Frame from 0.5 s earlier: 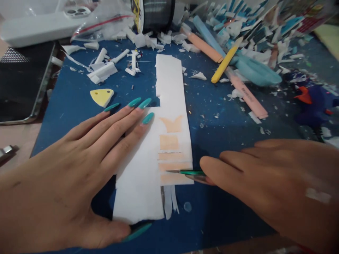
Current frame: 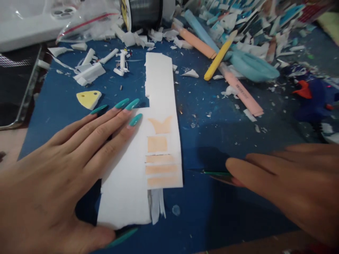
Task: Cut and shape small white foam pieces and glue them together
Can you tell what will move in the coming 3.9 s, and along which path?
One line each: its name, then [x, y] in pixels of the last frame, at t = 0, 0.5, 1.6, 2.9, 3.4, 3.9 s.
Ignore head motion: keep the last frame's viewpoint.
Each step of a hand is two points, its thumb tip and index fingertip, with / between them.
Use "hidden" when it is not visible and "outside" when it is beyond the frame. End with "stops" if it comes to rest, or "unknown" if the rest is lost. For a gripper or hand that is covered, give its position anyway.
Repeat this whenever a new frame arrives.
green craft knife: [191, 177] [195, 182] [181, 176] hidden [194, 186] [187, 184]

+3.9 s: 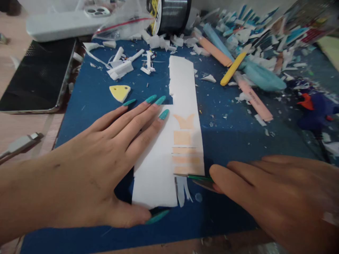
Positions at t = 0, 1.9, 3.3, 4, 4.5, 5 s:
green craft knife: [204, 179] hidden [249, 75] [261, 63] [307, 40] [250, 87]
left hand: [145, 210]/[169, 121] [146, 206]/[172, 120] [147, 213]/[184, 135] [154, 223]/[175, 117] [149, 223]/[170, 115] [149, 219]/[167, 116]

